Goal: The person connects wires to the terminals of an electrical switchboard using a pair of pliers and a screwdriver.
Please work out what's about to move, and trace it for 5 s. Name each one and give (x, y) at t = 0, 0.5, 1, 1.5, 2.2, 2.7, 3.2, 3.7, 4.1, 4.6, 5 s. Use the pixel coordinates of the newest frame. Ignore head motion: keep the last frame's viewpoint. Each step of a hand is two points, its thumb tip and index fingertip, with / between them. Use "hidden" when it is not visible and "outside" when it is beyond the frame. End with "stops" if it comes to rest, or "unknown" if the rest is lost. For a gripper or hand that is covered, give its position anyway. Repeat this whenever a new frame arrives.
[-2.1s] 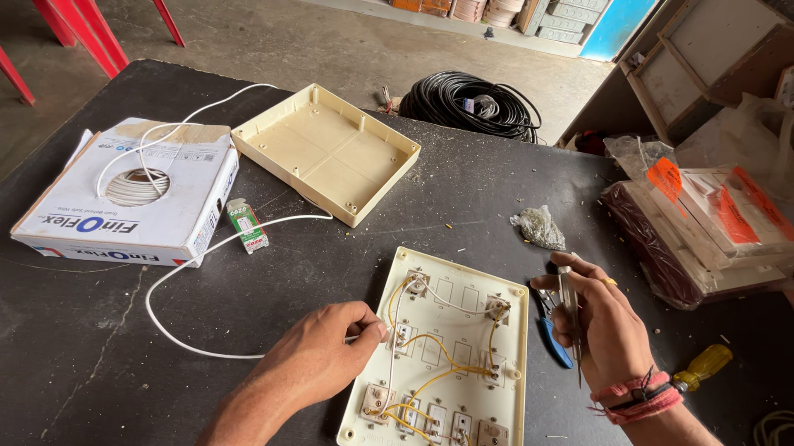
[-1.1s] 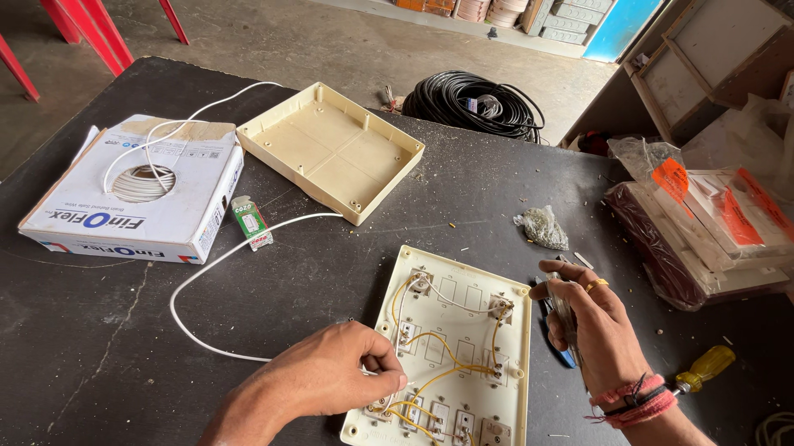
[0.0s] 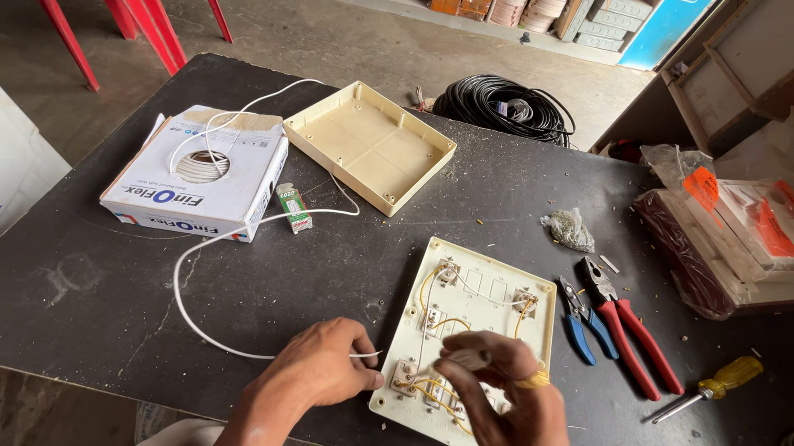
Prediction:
cream switchboard panel with wired switches: (469, 341) (482, 346) (490, 340) (493, 339) (494, 340) (494, 339) (493, 339) (492, 340) (498, 341) stops
white electrical wire: (177, 270) (204, 245) (204, 262) (206, 262) (206, 262) (207, 262) (208, 261) (208, 264) (212, 262) stops
clear tester screwdriver: (457, 362) (482, 320) (456, 322) (449, 320) (449, 318) (450, 318) (439, 316) (428, 323) (425, 316) (432, 316) (435, 312)
left hand: (379, 384)/(365, 363) (394, 345)/(390, 326) (396, 334)/(399, 326) (400, 340)/(400, 327) (402, 343)/(401, 329) (402, 343)/(401, 330) (401, 338)/(399, 326) (401, 337)/(402, 327) (404, 335)/(405, 324) (405, 329)/(406, 318) (404, 325)/(405, 316)
right hand: (445, 367)/(463, 343) (495, 324)/(493, 283) (469, 332)/(464, 287) (449, 341)/(443, 292) (453, 337)/(452, 285) (445, 341)/(447, 286) (442, 335)/(433, 277) (447, 335)/(432, 290) (454, 330)/(446, 286) (446, 332)/(436, 295) (452, 328)/(436, 296)

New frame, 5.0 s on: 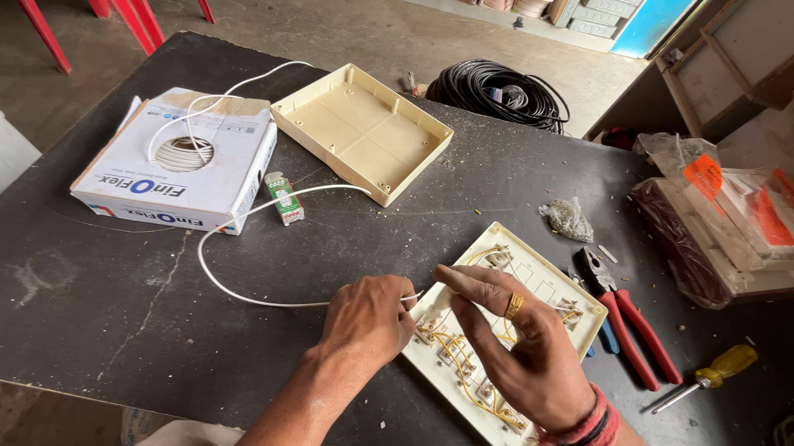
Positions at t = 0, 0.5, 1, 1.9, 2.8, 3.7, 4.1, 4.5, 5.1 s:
cream switchboard panel with wired switches: (501, 331) (503, 329) (503, 329) (510, 328) (523, 309) stops
white electrical wire: (200, 247) (201, 248) (200, 247) (200, 251) (208, 274) (255, 295) (252, 286) (264, 287) (258, 279)
clear tester screwdriver: (438, 305) (441, 302) (439, 305) (563, 321) (646, 358) stops
left hand: (402, 316)/(403, 308) (404, 318)/(406, 308) (406, 318)/(407, 310) (413, 327)/(409, 313) (416, 289)/(420, 289) (469, 306)/(467, 302) (470, 310)/(467, 306) (445, 287)/(449, 275) (446, 279)/(441, 283)
right hand: (453, 321)/(437, 288) (447, 324)/(439, 281) (454, 324)/(438, 285) (528, 339)/(516, 300) (472, 331)/(471, 315) (475, 324)/(471, 313) (493, 318)/(488, 292) (505, 318)/(497, 295) (628, 359)/(643, 356)

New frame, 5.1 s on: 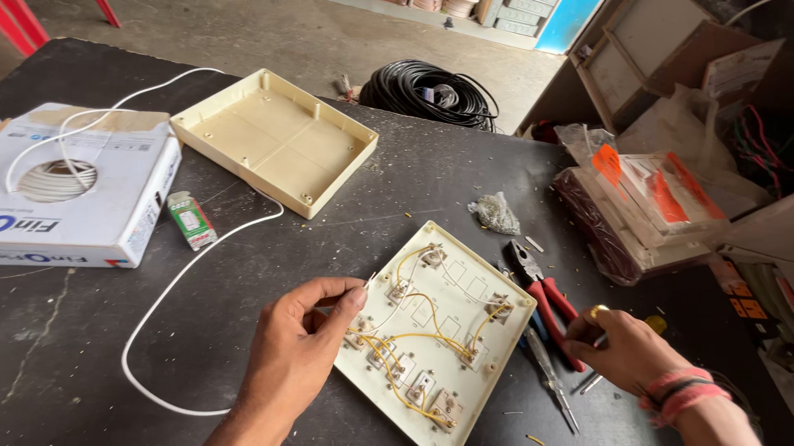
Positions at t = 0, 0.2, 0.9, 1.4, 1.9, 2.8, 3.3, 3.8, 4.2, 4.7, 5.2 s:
white electrical wire: (141, 322) (138, 321) (137, 328) (142, 323) (158, 325) (160, 326) (177, 330) (183, 325) (194, 319) (137, 319) (54, 336)
blue-handled wire stripper: (536, 320) (536, 320) (513, 299) (542, 279) (412, 318) (388, 323) (396, 315) (586, 232) (427, 298) (514, 303) (518, 333)
left hand: (367, 294)/(365, 297) (368, 299)/(370, 299) (367, 300)/(371, 297) (375, 296)/(379, 294) (383, 295)/(387, 296) (390, 304)/(391, 308) (398, 299)/(397, 306) (404, 326)/(403, 329) (388, 298)/(393, 298) (348, 283)/(354, 286) (305, 309)/(300, 311)
right hand: (560, 347)/(574, 341) (539, 333)/(537, 320) (500, 317)/(528, 273) (535, 260)/(531, 240) (436, 334)/(435, 288) (417, 335)/(417, 289) (416, 320)/(422, 308) (589, 205)/(563, 233) (446, 320)/(437, 295) (507, 312)/(525, 307) (350, 386)/(342, 359)

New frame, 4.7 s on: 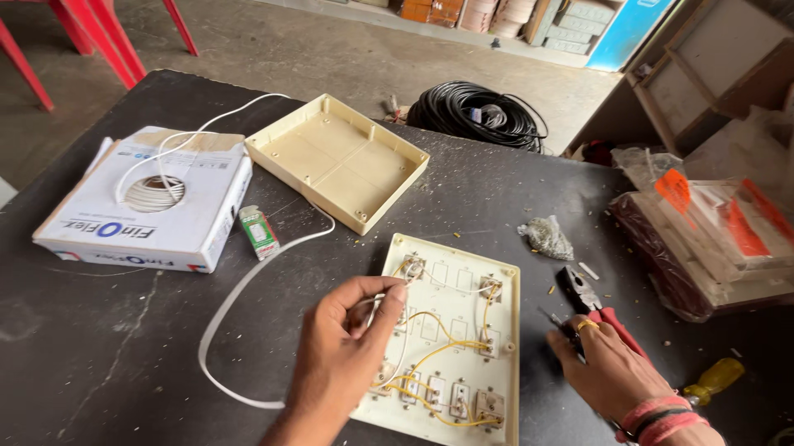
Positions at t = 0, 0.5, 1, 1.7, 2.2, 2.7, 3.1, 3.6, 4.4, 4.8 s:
white electrical wire: (217, 320) (149, 329) (223, 331) (227, 321) (232, 316) (256, 323) (233, 321) (239, 322) (234, 322) (234, 327)
blue-handled wire stripper: (564, 330) (552, 346) stops
red-handled pliers: (599, 317) (599, 317) (599, 317) (599, 317) (599, 317) (599, 317) (599, 317) (599, 317) (606, 317) (583, 368)
left hand: (400, 299)/(404, 302) (357, 320)/(352, 322) (424, 339)/(431, 337) (447, 339)/(444, 334) (453, 353)/(444, 346) (467, 352)/(465, 352) (460, 354)/(458, 348) (461, 358)/(460, 353) (462, 348)/(456, 344) (461, 349)/(457, 345)
right hand: (553, 338)/(572, 335) (394, 399)/(387, 372) (445, 350)/(451, 336) (469, 347)/(467, 321) (487, 370)/(475, 341) (486, 354)/(501, 339) (497, 354)/(488, 357) (498, 371)/(488, 344) (605, 337)/(627, 331) (605, 394)/(592, 358)

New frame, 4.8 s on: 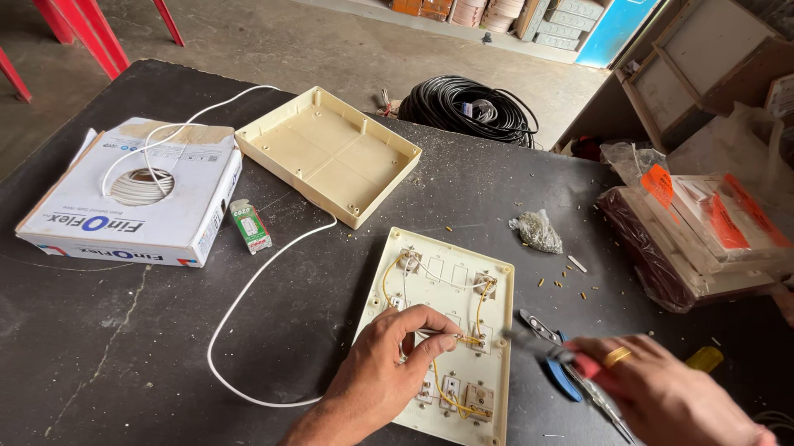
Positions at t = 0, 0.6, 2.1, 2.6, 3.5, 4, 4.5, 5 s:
red-handled pliers: (573, 361) (546, 365) (545, 370) (561, 376) (542, 366) (569, 383) (600, 338) (589, 345)
left hand: (453, 343)/(449, 338) (454, 350)/(450, 346) (449, 350)/(445, 347) (454, 348)/(453, 343) (455, 349)/(459, 345) (460, 376)/(468, 368) (456, 355)/(453, 348) (450, 355)/(455, 344)
right hand: (594, 386)/(581, 351) (569, 381)/(546, 329) (568, 400)/(560, 338) (569, 398)/(566, 346) (554, 394)/(540, 317) (585, 404)/(569, 383) (591, 358)/(614, 359) (479, 351)/(473, 353)

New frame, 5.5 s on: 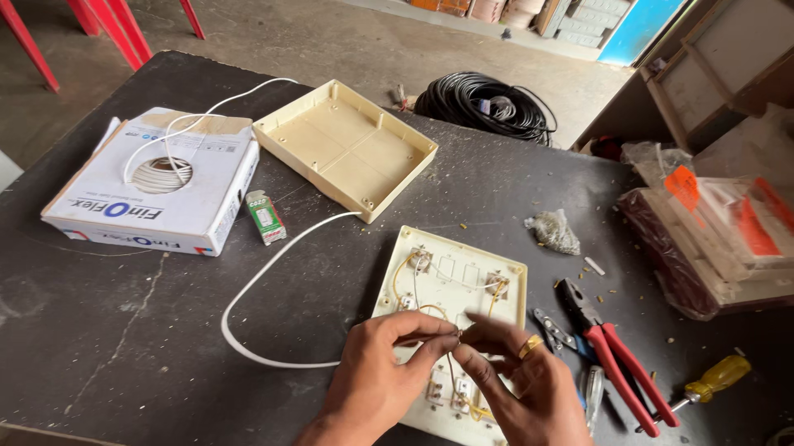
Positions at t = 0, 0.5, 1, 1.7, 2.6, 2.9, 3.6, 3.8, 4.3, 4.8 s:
white electrical wire: (231, 305) (226, 318) (210, 320) (281, 311) (310, 306) (312, 306) (304, 310) (299, 309) stops
left hand: (447, 341)/(451, 332) (431, 342)/(440, 329) (421, 331)/(411, 330) (357, 385)/(361, 361) (375, 400)/(385, 380) (372, 401)/(380, 386) (378, 409)/(379, 381) (379, 401)/(374, 382) (364, 408)/(371, 379) (391, 392)/(389, 381)
right hand: (465, 357)/(470, 317) (453, 344)/(446, 329) (427, 358)/(431, 345) (416, 383)/(401, 363) (408, 403)/(397, 381) (415, 405)/(399, 387) (405, 401)/(392, 395) (402, 396)/(389, 388) (386, 389)/(405, 387) (418, 397)/(414, 385)

